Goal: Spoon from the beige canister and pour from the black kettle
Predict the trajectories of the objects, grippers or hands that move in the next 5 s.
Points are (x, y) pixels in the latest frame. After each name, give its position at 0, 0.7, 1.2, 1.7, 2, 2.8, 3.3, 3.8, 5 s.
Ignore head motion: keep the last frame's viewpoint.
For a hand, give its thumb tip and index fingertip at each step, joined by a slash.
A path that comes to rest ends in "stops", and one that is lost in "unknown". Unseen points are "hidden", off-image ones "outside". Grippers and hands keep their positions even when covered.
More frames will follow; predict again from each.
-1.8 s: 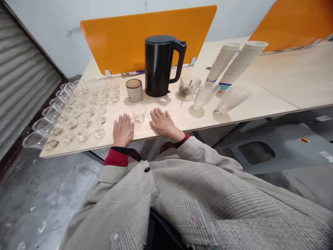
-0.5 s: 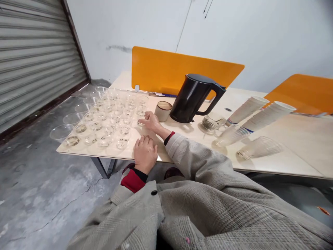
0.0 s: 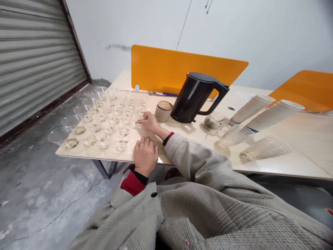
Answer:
clear plastic cup: hidden hidden hidden (242, 132) (233, 130) (256, 119) (170, 129) (166, 128) (165, 127)
stack of clear plastic cups: (264, 149) (264, 149) (264, 149) (264, 149) (264, 149) (264, 149) (264, 149) (264, 149) (258, 145)
right hand: (137, 121)/(144, 118) (151, 129)/(153, 120) (252, 135)/(250, 132) (239, 134)/(234, 137) (231, 131)/(227, 136) (256, 122)/(242, 126) (170, 131)/(167, 136) (165, 131)/(162, 133) (241, 144)/(260, 143)

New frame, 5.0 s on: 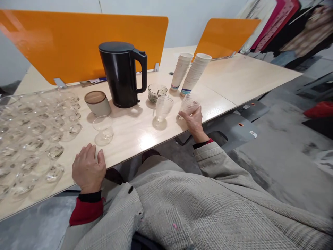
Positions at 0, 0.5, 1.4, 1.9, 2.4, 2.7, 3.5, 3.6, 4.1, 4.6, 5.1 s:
beige canister: (98, 106) (98, 106) (99, 110) (103, 125) (109, 150) (107, 151) (110, 148) (110, 148) (110, 145) stops
round wooden lid: (95, 97) (95, 97) (95, 100) (100, 116) (108, 142) (103, 145) (102, 141) (103, 136) (137, 129) (135, 131) (135, 131)
long gold spoon: (158, 92) (158, 92) (158, 92) (158, 92) (158, 92) (158, 92) (158, 92) (158, 92) (158, 92) (157, 94) (162, 86)
left hand: (100, 151)/(97, 146) (101, 152)/(98, 147) (102, 153)/(99, 146) (102, 153)/(99, 146) (111, 160)/(99, 145) (118, 156)/(97, 140) stops
right hand: (178, 112)/(191, 104) (181, 121)/(192, 107) (91, 112)/(91, 93) unknown

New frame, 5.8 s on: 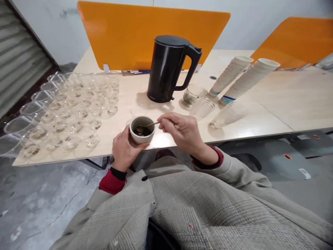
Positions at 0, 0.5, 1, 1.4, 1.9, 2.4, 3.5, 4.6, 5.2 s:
beige canister: (142, 131) (142, 132) (143, 132) (143, 131) (142, 131) (141, 131) (141, 130) (138, 135) (153, 106)
round wooden lid: (169, 123) (169, 123) (169, 123) (169, 123) (169, 123) (169, 123) (168, 123) (138, 128) (158, 94)
long gold spoon: (151, 125) (152, 122) (158, 112) (150, 109) (179, 87) (206, 86) (199, 93) stops
right hand: (162, 119)/(157, 123) (161, 114)/(157, 120) (174, 100)/(171, 107) (160, 104)/(155, 108) (203, 83)/(193, 87) (218, 80)/(209, 83) (163, 128)/(167, 114) (134, 138)/(132, 119) (150, 110)/(149, 83)

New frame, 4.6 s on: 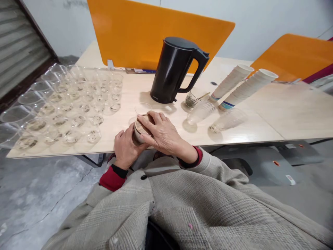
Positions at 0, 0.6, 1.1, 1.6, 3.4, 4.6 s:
beige canister: (141, 133) (161, 104) (142, 90) (139, 96) stops
round wooden lid: (144, 125) (169, 93) (141, 80) (139, 86) stops
left hand: (149, 140)/(136, 121) (149, 144)/(138, 124) (149, 148)/(144, 137) (149, 148)/(144, 136) (133, 112)/(129, 101) (135, 81)/(137, 83)
right hand: (138, 135)/(137, 116) (157, 108)/(158, 81) (136, 90)/(136, 75) (134, 95)/(134, 82) (193, 59)/(187, 65) (193, 59)/(188, 67)

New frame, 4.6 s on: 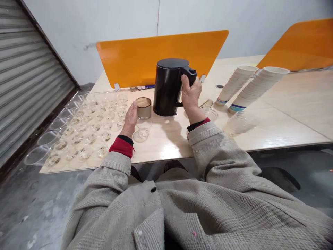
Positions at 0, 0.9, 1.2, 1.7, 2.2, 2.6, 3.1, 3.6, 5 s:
black electric kettle: (169, 87) (181, 104) (188, 121) (183, 133) (180, 134) (179, 133) (177, 132) (177, 131) (180, 130)
left hand: (135, 100)/(139, 101) (175, 135)/(160, 114) (189, 145)/(170, 122) (190, 151)/(175, 136) (182, 144)/(175, 136) (180, 143)/(178, 135) (178, 142)/(177, 135) (177, 141)/(176, 133) (188, 144)/(174, 132)
right hand: (185, 74)/(184, 80) (212, 90)/(213, 104) (231, 100)/(239, 117) (199, 90)/(207, 102) (181, 91)/(186, 101) (176, 91)/(179, 100) (173, 92)/(177, 99) (171, 92)/(173, 99) (200, 84)/(204, 96)

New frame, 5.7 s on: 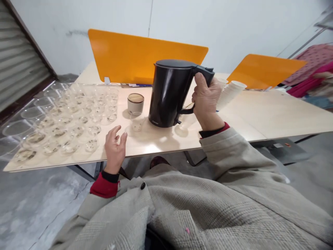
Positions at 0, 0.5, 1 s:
black electric kettle: (169, 93) (165, 86) (164, 85)
right hand: (198, 71)/(198, 82) (185, 67)/(182, 74) (182, 72)/(182, 76)

